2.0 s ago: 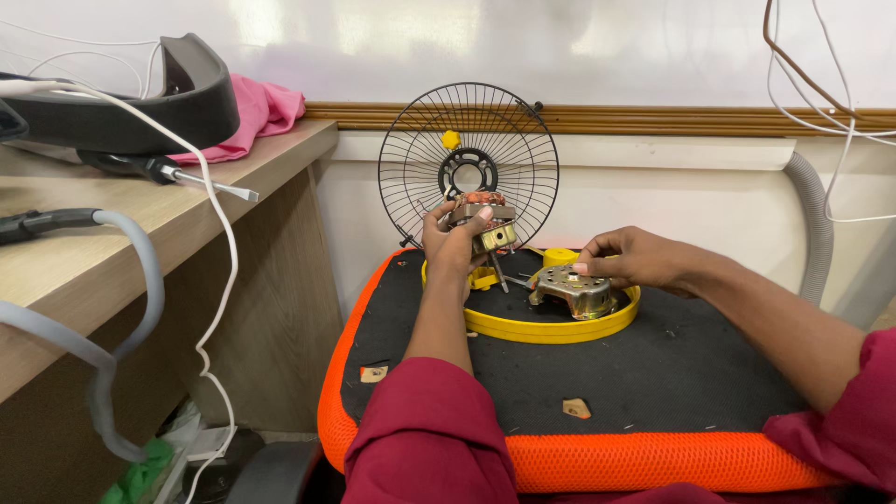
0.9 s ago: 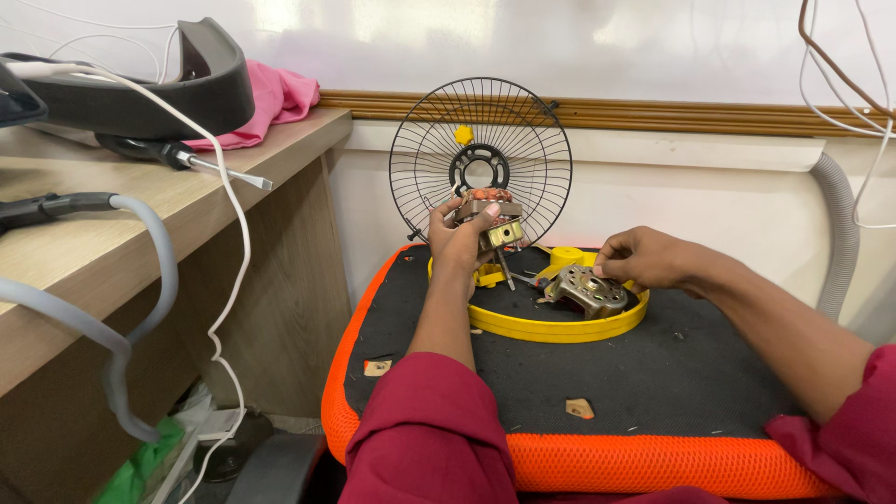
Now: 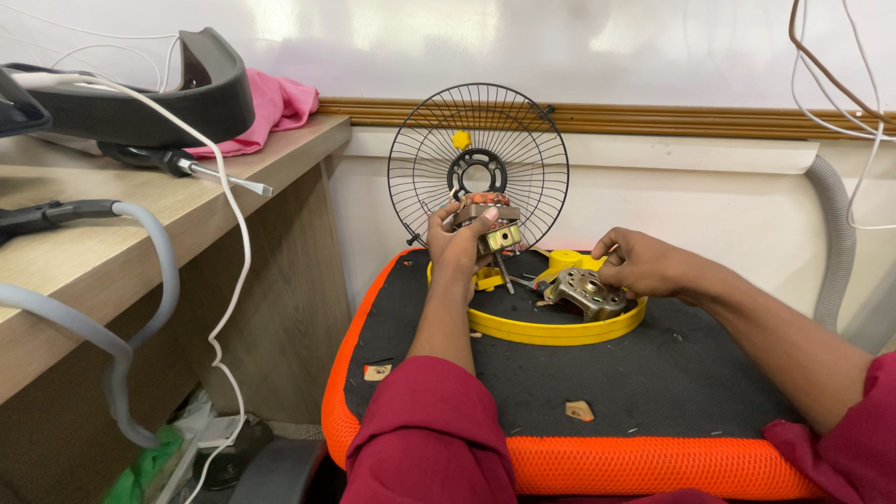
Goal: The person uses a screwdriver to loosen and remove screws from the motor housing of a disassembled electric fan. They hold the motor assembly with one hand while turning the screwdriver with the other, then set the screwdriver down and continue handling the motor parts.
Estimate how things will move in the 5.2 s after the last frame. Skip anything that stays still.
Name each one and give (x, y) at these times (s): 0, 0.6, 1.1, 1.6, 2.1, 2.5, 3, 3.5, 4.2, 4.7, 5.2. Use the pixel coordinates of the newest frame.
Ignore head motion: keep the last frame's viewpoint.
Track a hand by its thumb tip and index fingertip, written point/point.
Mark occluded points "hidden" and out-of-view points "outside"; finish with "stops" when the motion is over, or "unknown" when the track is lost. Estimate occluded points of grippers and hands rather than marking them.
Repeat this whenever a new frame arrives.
fan motor with copper windings and shaft: (490, 223) (489, 224) (489, 223) (490, 223) (493, 222) (502, 222) (501, 222) (495, 221) (481, 229) (492, 236) (499, 239)
black wire fan guard: (477, 172) (477, 172) (477, 172) (477, 172) (477, 172) (477, 172) (477, 172) (477, 172) (477, 172) (475, 179) (496, 177)
small silver screw: hidden hidden (604, 274) (611, 270) (579, 280) (554, 289) (523, 299) stops
left hand: (493, 214)/(457, 206) (493, 214)/(457, 205) (493, 216)/(458, 206) (493, 215)/(457, 206) (495, 214)/(461, 204) (507, 215)/(471, 201) (507, 216)/(471, 202) (501, 215)/(463, 204) (484, 218)/(445, 221) (497, 247)/(459, 240) (491, 263)/(478, 254)
right hand: (603, 277)/(602, 260) (604, 264)/(599, 272) (601, 258)/(601, 256) (593, 250)/(594, 253) (557, 264)/(556, 258) (532, 274)/(534, 268) (536, 271)/(540, 283) (569, 319)/(553, 273) (562, 322)/(557, 266) stops

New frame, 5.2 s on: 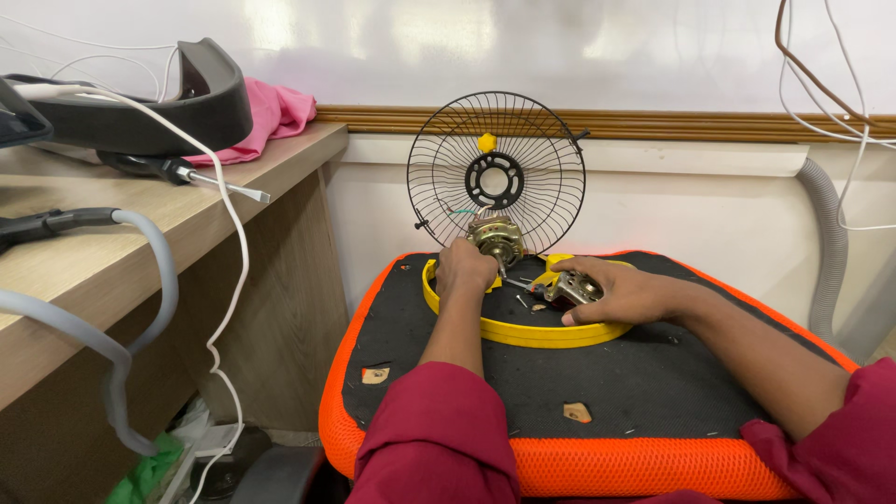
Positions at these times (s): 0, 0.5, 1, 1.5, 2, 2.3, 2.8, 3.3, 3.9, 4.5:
perforated metal motor end cover: (574, 290) (600, 251) (586, 247) (520, 220) (472, 239) (464, 244) (453, 251) (442, 259) stops
red and black screwdriver: (539, 290) (539, 290) (539, 290) (539, 290) (539, 290) (539, 290) (539, 290) (546, 293) (575, 248) (571, 267)
yellow plastic bracket with holes: (493, 283) (493, 283) (493, 283) (493, 283) (493, 283) hidden hidden hidden hidden (510, 262)
left hand: (489, 265)/(476, 256) (492, 266)/(476, 257) (604, 264)/(566, 226) (556, 243)/(502, 202) (495, 246)/(432, 238) (484, 258)/(447, 252) (478, 254)/(446, 241) (497, 273)/(496, 266) (516, 267)/(516, 257) (487, 237)/(492, 236)
right hand: (566, 322)/(558, 268) (610, 210)/(578, 240) (626, 208)/(571, 232) (609, 218)/(575, 244) (597, 228)/(573, 246) (594, 229)/(572, 248) (563, 273)/(563, 266) (562, 299)/(556, 283) (609, 230)/(609, 237) (578, 277)/(593, 272)

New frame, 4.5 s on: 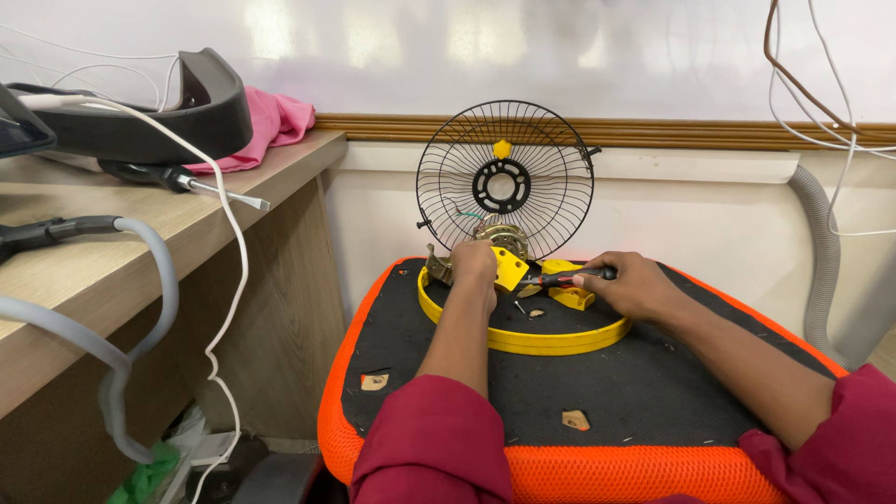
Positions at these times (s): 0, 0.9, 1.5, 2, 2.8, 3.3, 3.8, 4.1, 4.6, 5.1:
red and black screwdriver: (568, 277) (574, 268) (593, 258) (574, 246) (572, 254) (574, 264) (574, 260) stops
left hand: (486, 243)/(490, 242) (521, 266)/(512, 264) (507, 254)/(501, 256) (495, 251)/(494, 251) stops
right hand: (576, 282)/(590, 278) (591, 252)/(597, 278) (631, 235)/(640, 257) (612, 236)/(610, 255) (600, 234)/(601, 263) (601, 240)/(613, 280) (587, 254)/(587, 253) (615, 226)/(623, 263) (599, 250)/(602, 254) (601, 247)/(606, 250)

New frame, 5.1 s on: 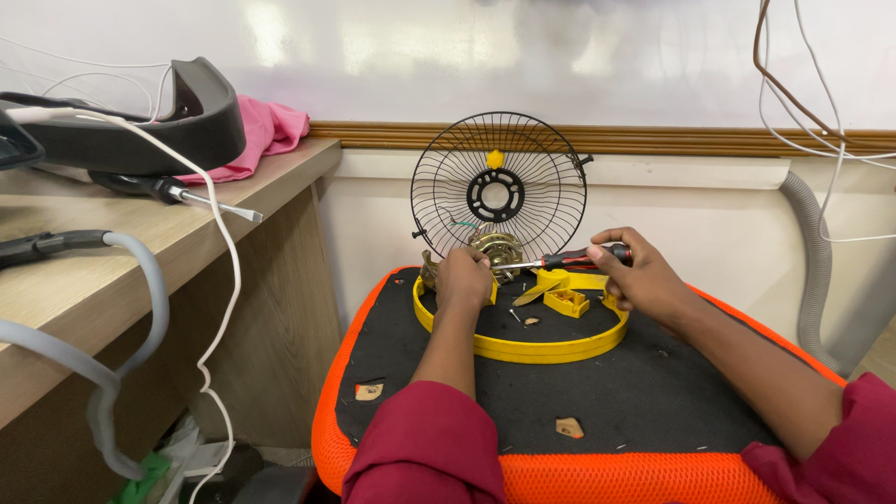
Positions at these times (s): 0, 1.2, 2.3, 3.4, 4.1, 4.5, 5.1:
right hand: (592, 252)/(597, 255) (589, 254)/(589, 255) (595, 238)/(593, 264) (587, 264)/(585, 256) (591, 246)/(598, 272) (589, 250)/(602, 280) (588, 257)/(587, 259)

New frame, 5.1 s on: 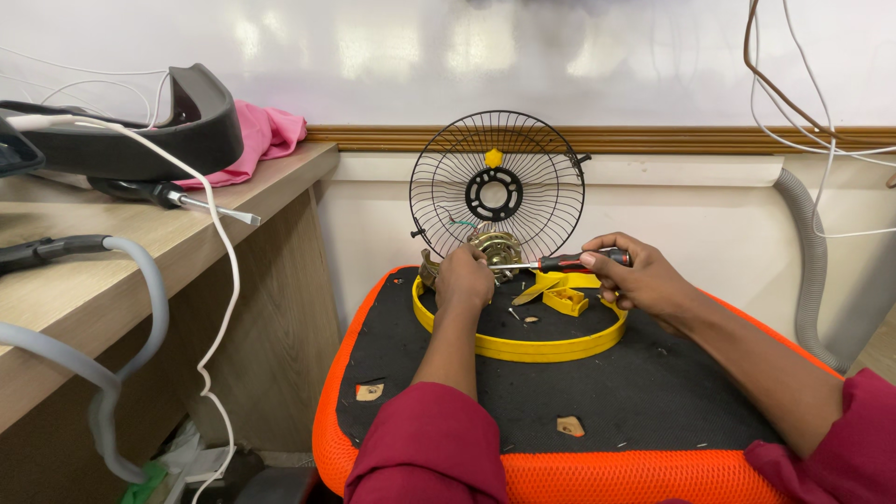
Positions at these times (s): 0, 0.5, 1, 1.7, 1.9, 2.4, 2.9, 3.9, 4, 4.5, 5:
left hand: (482, 261)/(482, 258) (482, 261)/(481, 259) (482, 262)/(481, 260) (480, 263)/(482, 259) (487, 265)/(490, 261) (488, 265)/(491, 258) (498, 275)/(491, 260) (488, 291)/(485, 262) stops
right hand: (586, 256)/(586, 259) (587, 266)/(588, 257) (592, 248)/(594, 264) (591, 249)/(584, 255) (610, 235)/(606, 267) (599, 250)/(603, 266) (602, 251)/(600, 272) (592, 261)/(596, 262) (592, 249)/(604, 280) (589, 261)/(593, 266) (581, 265)/(586, 264)

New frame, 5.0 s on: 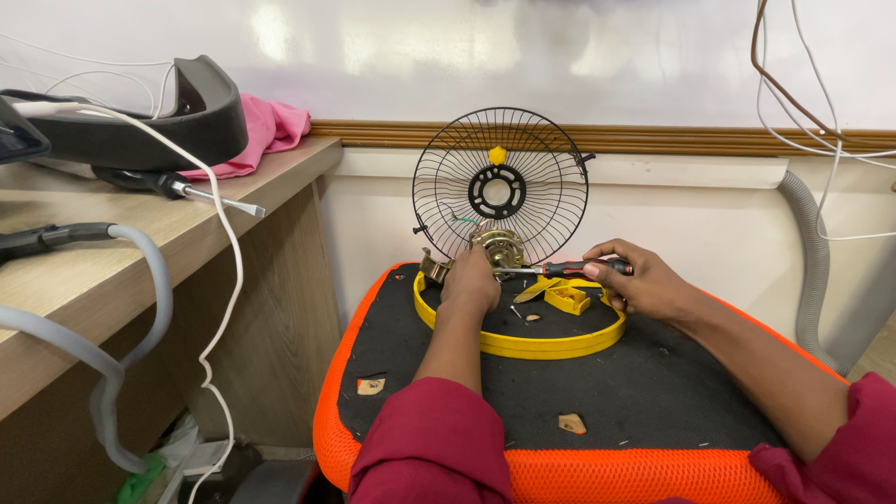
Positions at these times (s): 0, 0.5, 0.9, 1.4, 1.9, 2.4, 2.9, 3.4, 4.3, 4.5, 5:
right hand: (584, 265)/(588, 263) (585, 269)/(587, 262) (588, 270)/(590, 266) (597, 262)/(595, 287) (610, 249)/(612, 279) (603, 253)/(603, 266) (596, 270)/(597, 267) (595, 259)/(597, 262) (602, 260)/(606, 263) (605, 260)/(603, 275) (602, 264)/(606, 256)

